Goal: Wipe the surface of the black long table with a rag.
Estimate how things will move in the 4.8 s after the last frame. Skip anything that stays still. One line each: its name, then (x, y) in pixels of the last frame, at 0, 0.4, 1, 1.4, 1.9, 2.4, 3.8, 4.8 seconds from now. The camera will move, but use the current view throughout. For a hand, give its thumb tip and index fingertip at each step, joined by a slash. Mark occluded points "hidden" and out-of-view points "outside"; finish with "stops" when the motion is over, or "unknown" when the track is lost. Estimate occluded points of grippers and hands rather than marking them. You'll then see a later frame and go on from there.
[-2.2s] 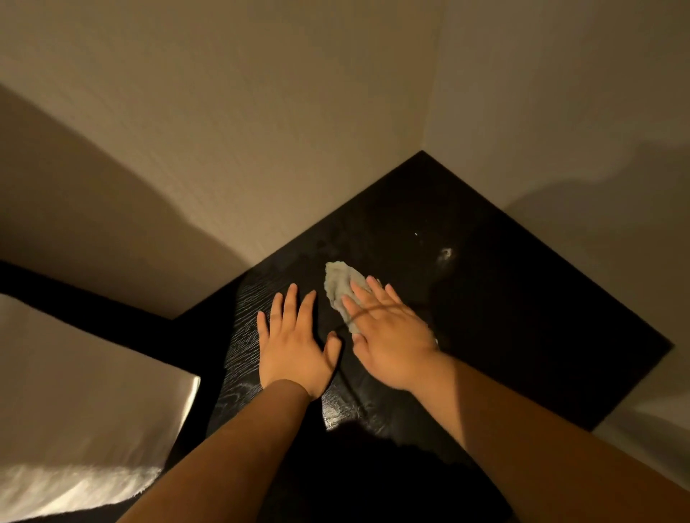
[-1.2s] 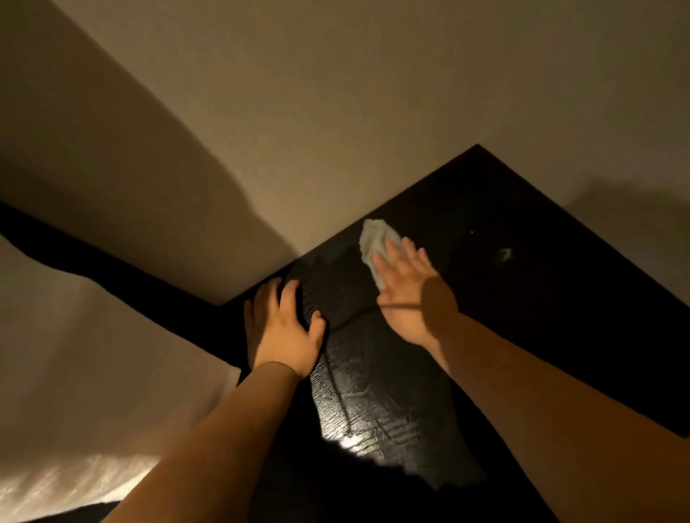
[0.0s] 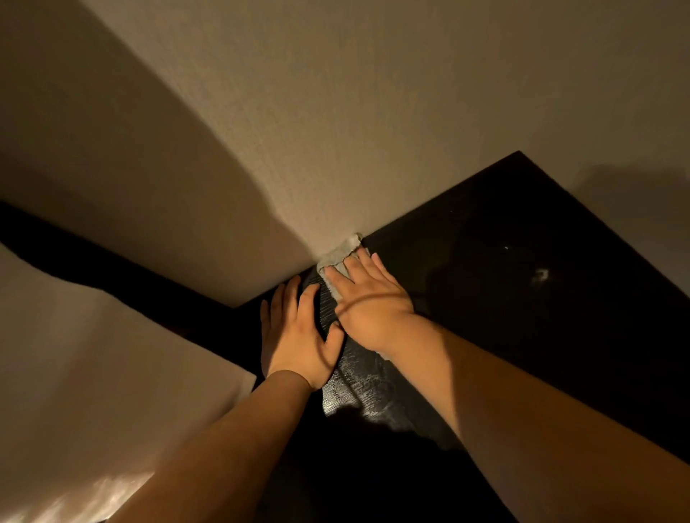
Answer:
light gray rag: (339, 261) (348, 256) (395, 287) (479, 298) (494, 261) (486, 224) (501, 210) (520, 180)
left hand: (337, 323)/(314, 289) (337, 323)/(316, 288) (335, 321)/(317, 288) (435, 309)/(427, 267) (444, 292)/(431, 247) (441, 285)/(417, 236) (442, 284)/(420, 234) (444, 283)/(422, 234)
right hand: (337, 303)/(330, 261) (350, 300)/(338, 267) (407, 336)/(396, 292) (475, 356)/(474, 304) (485, 314)/(489, 267) (472, 277)/(475, 235) (491, 262)/(496, 225) (515, 216)/(527, 184)

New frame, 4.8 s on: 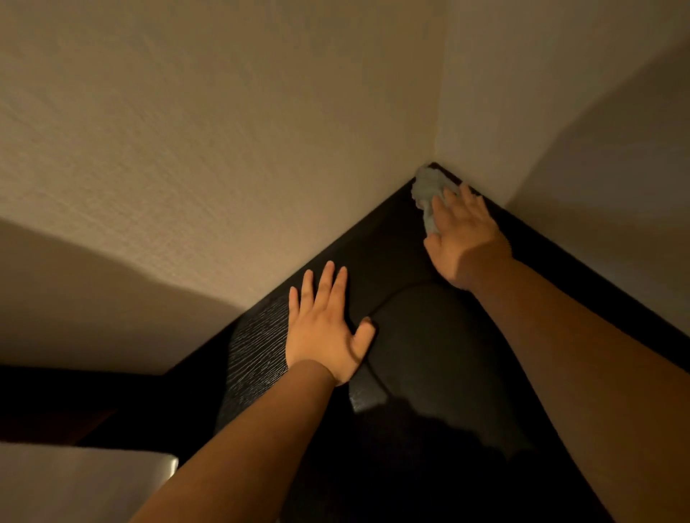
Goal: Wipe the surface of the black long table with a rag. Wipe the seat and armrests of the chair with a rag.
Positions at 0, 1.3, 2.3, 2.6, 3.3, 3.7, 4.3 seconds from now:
light gray rag: (431, 194) (632, 317) (656, 415) outside (672, 508) outside outside
left hand: (369, 314)/(342, 265) (366, 313)/(342, 269) (522, 450)/(490, 370) (518, 446)/(488, 368) (519, 450)/(491, 373) outside outside
right hand: (432, 231)/(441, 196) (601, 367)/(638, 327) (657, 500)/(665, 429) outside outside outside outside

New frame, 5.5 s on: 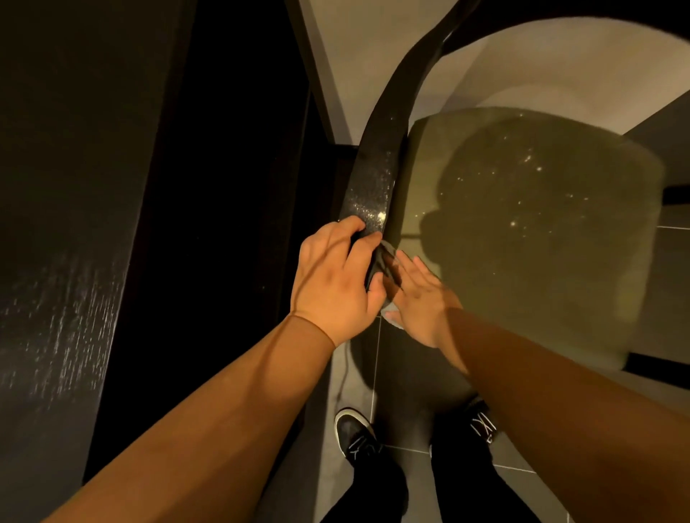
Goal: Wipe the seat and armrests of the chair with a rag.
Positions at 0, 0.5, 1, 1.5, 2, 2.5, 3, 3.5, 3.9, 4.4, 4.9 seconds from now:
light gray rag: (389, 278) (407, 290) (403, 250) (408, 272) (409, 275) (406, 274) (444, 278) (441, 289) (508, 301) (464, 302) (490, 287)
left hand: (375, 272)/(366, 233) (373, 278)/(363, 235) (371, 276)/(361, 236) (370, 280)/(359, 238) (370, 279)/(359, 237) (370, 278)/(360, 235) (372, 277)/(359, 235) (370, 276)/(359, 235) (371, 274)/(359, 233) (455, 303)/(448, 277) (447, 287)/(436, 252)
right hand: (385, 308)/(386, 267) (418, 287)/(412, 247) (433, 275)/(408, 243) (441, 305)/(415, 273) (424, 309)/(416, 285) (416, 306)/(413, 285) (437, 287)/(448, 284) (436, 290)/(450, 287) (504, 296)/(530, 296) (463, 309)/(469, 296) (492, 289)/(497, 287)

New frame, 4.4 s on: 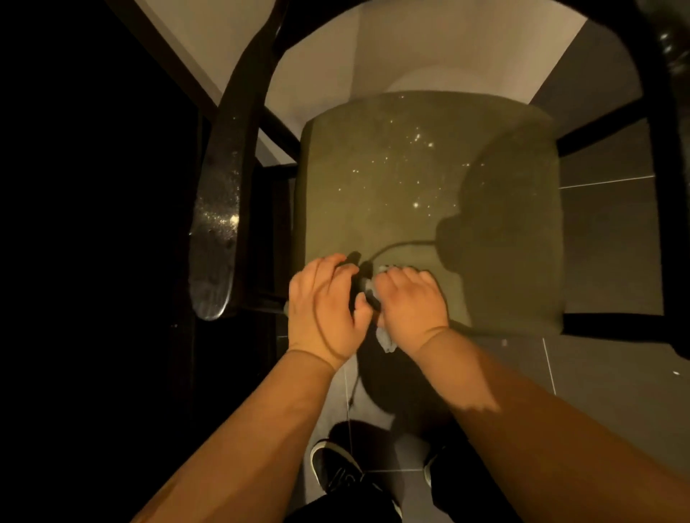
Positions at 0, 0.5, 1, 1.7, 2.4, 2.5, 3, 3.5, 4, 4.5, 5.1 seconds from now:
light gray rag: (378, 297) (401, 274) (450, 271) (524, 265) (476, 245) (410, 262) (476, 243) (483, 238) (406, 262) (371, 249) (329, 217)
left hand: (359, 298)/(349, 273) (362, 284)/(346, 250) (367, 281)/(349, 247) (377, 275)/(358, 241) (375, 276)/(356, 241) (374, 277)/(356, 241) (373, 274)/(356, 241) (373, 275)/(356, 240) (376, 274)/(356, 242) (327, 255)/(292, 233) (326, 255)/(294, 237)
right hand: (377, 304)/(385, 289) (402, 276)/(410, 273) (445, 286)/(451, 279) (533, 269)/(533, 264) (467, 254)/(471, 250) (410, 288)/(416, 271) (471, 250)/(487, 256) (474, 245)/(486, 249) (406, 272)/(412, 268) (371, 254)/(381, 252) (324, 211)/(336, 220)

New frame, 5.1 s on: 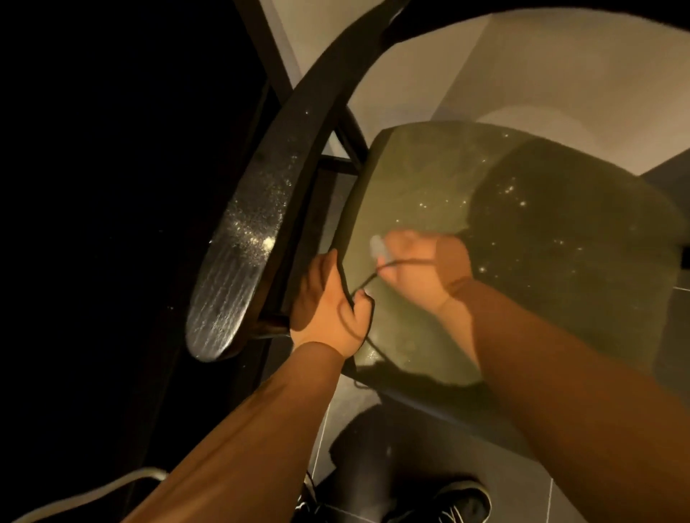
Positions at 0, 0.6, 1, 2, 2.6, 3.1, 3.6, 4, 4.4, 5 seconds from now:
light gray rag: (379, 249) (379, 200) (357, 230) (364, 226) (372, 219) (360, 231) (358, 259) (382, 236) (422, 199) (407, 226)
right hand: (376, 242)/(385, 254) (377, 191)/(393, 181) (357, 236)/(363, 222) (356, 239)/(370, 222) (365, 226)/(375, 213) (351, 239)/(359, 239) (356, 261)/(365, 262) (373, 245)/(385, 238) (416, 205)/(425, 201) (409, 242)/(423, 230)

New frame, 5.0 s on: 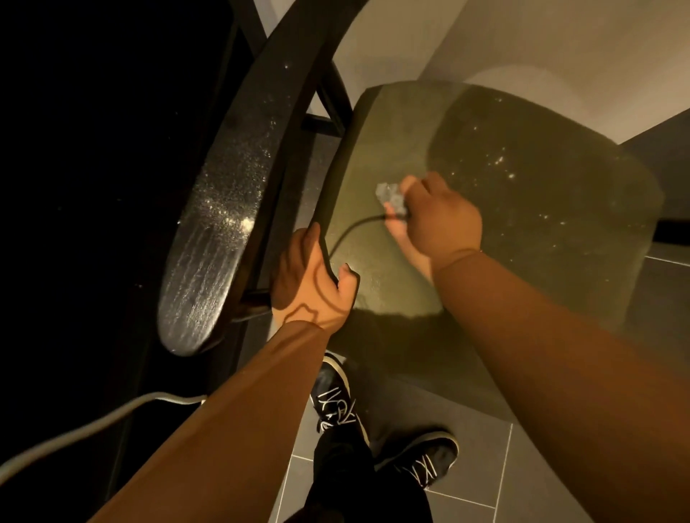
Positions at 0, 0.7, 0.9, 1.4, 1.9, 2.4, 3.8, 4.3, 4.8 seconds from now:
light gray rag: (391, 198) (385, 140) (360, 202) (352, 166) (347, 172) (360, 153) (440, 129) (473, 141) (477, 113)
left hand: (344, 266)/(313, 229) (345, 267)/(313, 231) (347, 266)/(315, 232) (347, 197)/(320, 178) (351, 203)/(322, 179) (346, 200)/(319, 177) (348, 203)/(320, 181) (375, 199)/(366, 164) (396, 191)/(385, 149)
right hand: (394, 216)/(408, 203) (384, 142)/(391, 132) (365, 219)/(363, 200) (348, 173)/(350, 162) (359, 184)/(360, 172) (363, 165)/(367, 160) (442, 135)/(445, 132) (476, 152)/(484, 151) (476, 114)/(484, 99)

